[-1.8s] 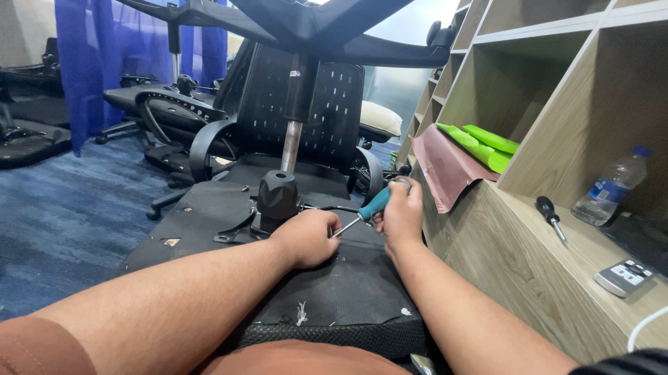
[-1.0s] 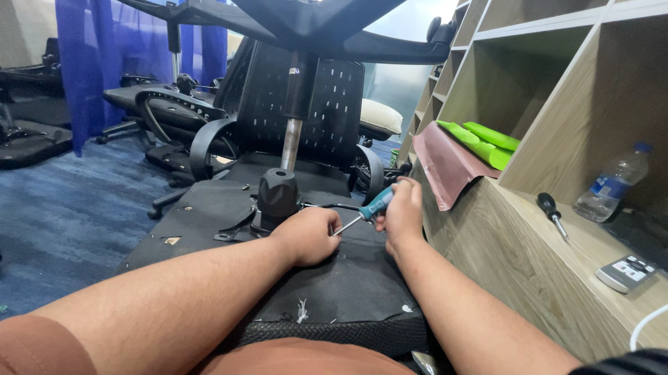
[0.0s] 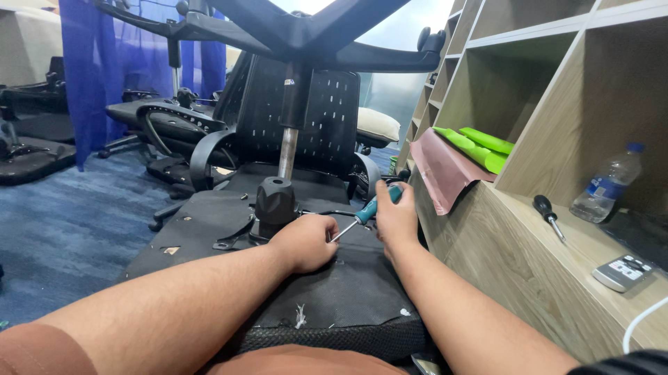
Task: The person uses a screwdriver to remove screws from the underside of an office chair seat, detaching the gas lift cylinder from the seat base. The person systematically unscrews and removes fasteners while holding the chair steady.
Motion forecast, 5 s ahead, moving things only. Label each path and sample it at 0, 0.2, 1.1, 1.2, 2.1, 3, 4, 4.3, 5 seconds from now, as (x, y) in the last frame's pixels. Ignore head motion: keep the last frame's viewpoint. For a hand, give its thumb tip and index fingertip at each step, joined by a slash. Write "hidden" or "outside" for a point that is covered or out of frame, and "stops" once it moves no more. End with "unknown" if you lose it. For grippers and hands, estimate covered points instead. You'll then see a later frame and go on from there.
right hand: (382, 185)/(388, 185) (395, 192)/(390, 181) (382, 188)/(386, 187) (378, 188)/(387, 186) (393, 193)/(389, 183) (381, 185)/(387, 187) (393, 192)/(390, 180) (394, 189)/(388, 178) (381, 186)/(390, 182)

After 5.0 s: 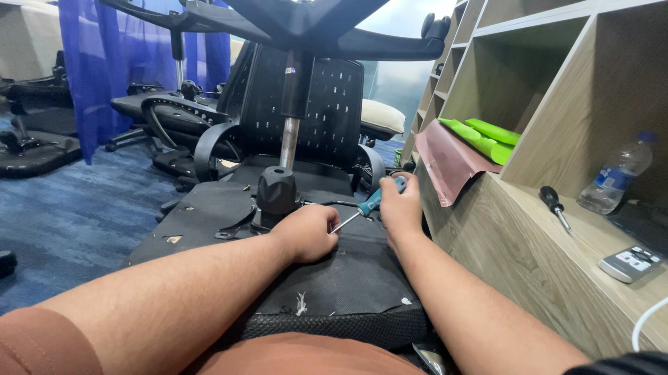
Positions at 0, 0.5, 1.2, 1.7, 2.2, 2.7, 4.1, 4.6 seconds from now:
right hand: (384, 175)/(393, 171) (396, 180)/(394, 170) (390, 177)/(397, 171) (391, 180)/(391, 169) (380, 166)/(396, 162) (395, 180)/(392, 165) (379, 171)/(391, 166) (397, 173)/(390, 162)

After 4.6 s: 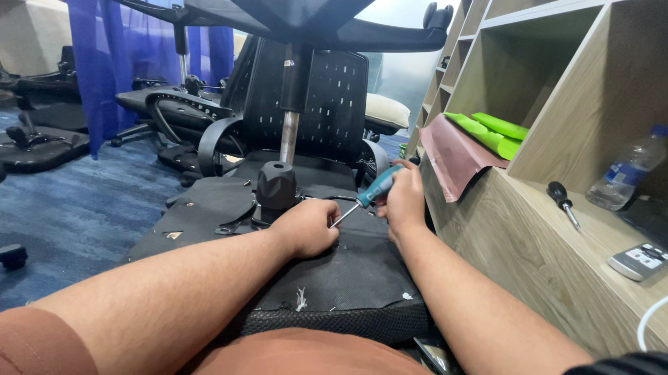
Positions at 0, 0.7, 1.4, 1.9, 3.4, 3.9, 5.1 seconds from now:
right hand: (399, 168)/(392, 157) (384, 170)/(391, 167) (383, 173)/(397, 174) (394, 161)/(391, 156) (386, 171)/(394, 163) (394, 172)/(393, 160) (395, 183)/(400, 177)

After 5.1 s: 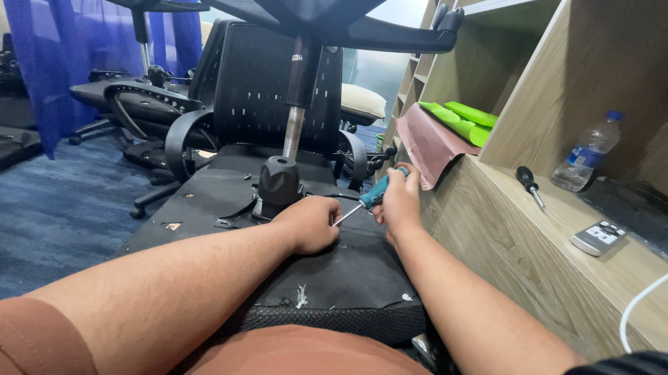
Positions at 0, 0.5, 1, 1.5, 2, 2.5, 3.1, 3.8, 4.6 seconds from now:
right hand: (393, 176)/(396, 170) (382, 171)/(395, 170) (398, 171)/(396, 162) (390, 168)/(395, 166) (382, 167)/(394, 163) (397, 169)/(390, 161) (381, 170)/(391, 162) (378, 165)/(385, 167) (380, 155)/(397, 149)

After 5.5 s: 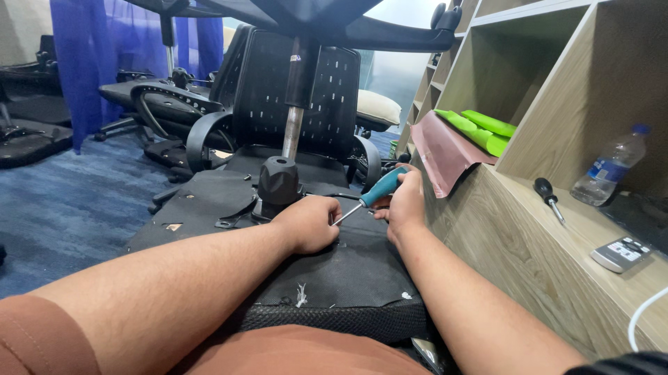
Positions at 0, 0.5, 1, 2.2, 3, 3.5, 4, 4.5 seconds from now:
right hand: (405, 173)/(395, 165) (399, 171)/(392, 173) (388, 166)/(395, 161) (398, 173)/(395, 169) (395, 169)/(392, 169) (378, 161)/(391, 160) (385, 174)/(394, 173) (398, 169)/(395, 159)

